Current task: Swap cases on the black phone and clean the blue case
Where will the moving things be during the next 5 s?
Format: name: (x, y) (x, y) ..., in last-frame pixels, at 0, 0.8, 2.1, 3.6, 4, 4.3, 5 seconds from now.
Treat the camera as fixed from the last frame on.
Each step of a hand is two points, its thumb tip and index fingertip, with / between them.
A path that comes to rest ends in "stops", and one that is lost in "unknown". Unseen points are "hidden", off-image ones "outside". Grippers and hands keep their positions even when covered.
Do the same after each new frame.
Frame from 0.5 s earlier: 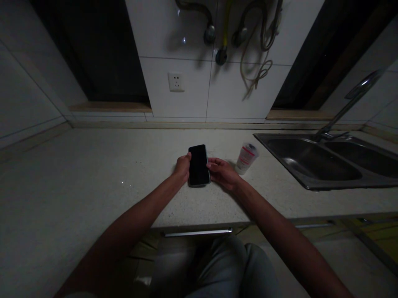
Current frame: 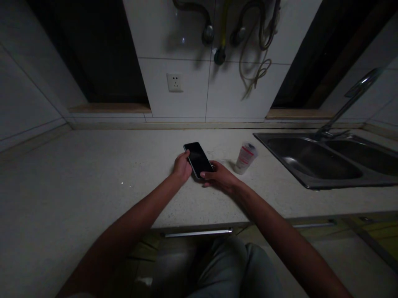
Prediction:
black smartphone: (198, 161) (200, 164) (202, 176) (202, 176) (202, 177) (202, 175) (197, 171)
blue phone case: (198, 161) (200, 165) (202, 178) (202, 178) (202, 178) (202, 177) (196, 173)
left hand: (191, 151)/(192, 151) (194, 153)/(195, 155) (197, 164)/(189, 170) (192, 161)/(186, 167) (202, 168)/(193, 168) (200, 164)/(195, 169) (199, 162)/(197, 162)
right hand: (200, 173)/(204, 165) (205, 164)/(209, 169) (208, 169)/(209, 173) (216, 163)/(215, 166) (213, 165)/(213, 168) (212, 167)/(212, 170) (204, 170)/(204, 171)

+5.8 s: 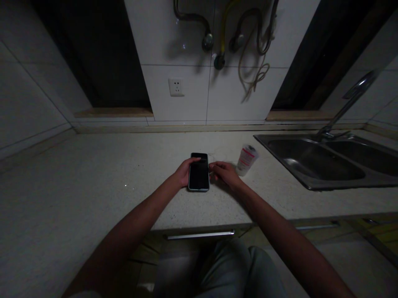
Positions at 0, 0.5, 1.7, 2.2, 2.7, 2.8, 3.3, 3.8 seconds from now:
left hand: (200, 160)/(206, 163) (198, 157)/(205, 162) (188, 150)/(203, 161) (183, 150)/(202, 156) unknown
right hand: (210, 165)/(208, 168) (210, 164)/(210, 167) (208, 165)/(210, 169) (204, 171)/(207, 173) (207, 167)/(208, 176) (207, 168)/(206, 176) (207, 171)/(204, 173) (210, 167)/(207, 169)

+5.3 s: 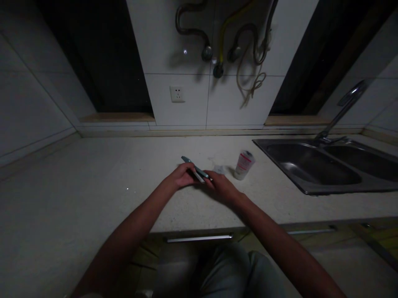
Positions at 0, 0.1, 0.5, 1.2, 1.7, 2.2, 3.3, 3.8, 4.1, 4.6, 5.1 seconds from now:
black smartphone: (195, 173) (196, 174) (198, 178) (174, 168) (174, 170) (175, 171) stops
blue phone case: (196, 168) (197, 168) (200, 166) (205, 171) (206, 168) (207, 172) (208, 178) stops
white container with pink label: (244, 165) (244, 165) (244, 165) (244, 165) (244, 165) (244, 165) (244, 165) (241, 161) (228, 165) (225, 168) (229, 168)
small white wipe: (218, 169) (218, 169) (218, 169) (218, 169) (218, 169) (218, 169) (218, 169) (218, 169) (213, 174) (212, 181) (215, 180)
left hand: (194, 173)/(197, 168) (193, 173)/(197, 169) (194, 173)/(200, 169) (185, 167)/(172, 161) (186, 168)/(172, 162) (185, 169)/(172, 164) (196, 165)/(192, 155) (213, 175)/(213, 163) (219, 176)/(215, 165) (219, 179)/(220, 176) (221, 179)/(224, 169)
right hand: (204, 181)/(200, 174) (205, 182)/(199, 174) (210, 175)/(206, 170) (220, 168)/(218, 169) (219, 171)/(217, 175) (218, 171)/(217, 176) (249, 163)/(250, 166) (236, 159)/(239, 160) (230, 164)/(227, 162) (229, 161)/(227, 165) (236, 158)/(234, 159)

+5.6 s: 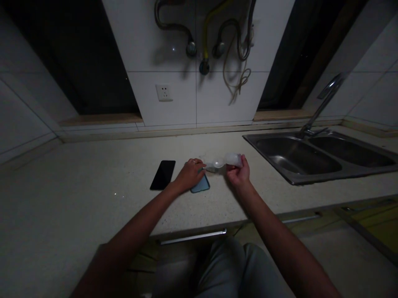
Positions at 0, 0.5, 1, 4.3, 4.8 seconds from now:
left hand: (206, 171)/(208, 167) (208, 167)/(209, 168) (210, 169)/(209, 167) (203, 171)/(203, 163) (209, 164)/(209, 158)

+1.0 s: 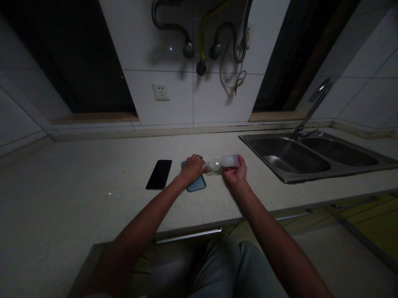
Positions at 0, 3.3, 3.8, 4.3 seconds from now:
small white wipe: (206, 167) (202, 174) (205, 170) (201, 171)
left hand: (206, 168)/(205, 167) (199, 170)/(198, 162) (205, 163)/(204, 157) (203, 165)/(206, 162)

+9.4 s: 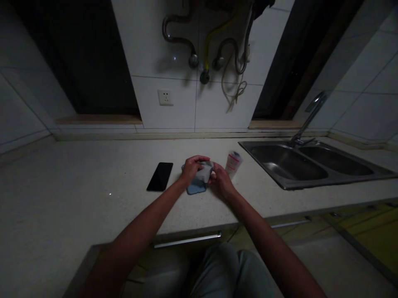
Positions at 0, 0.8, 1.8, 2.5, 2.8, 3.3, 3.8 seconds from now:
blue phone case: (195, 180) (195, 180) hidden (203, 180) (204, 182) (204, 186) (197, 176)
small white wipe: (204, 173) (199, 175) (210, 176) (210, 174) (210, 176) (202, 165) (195, 185)

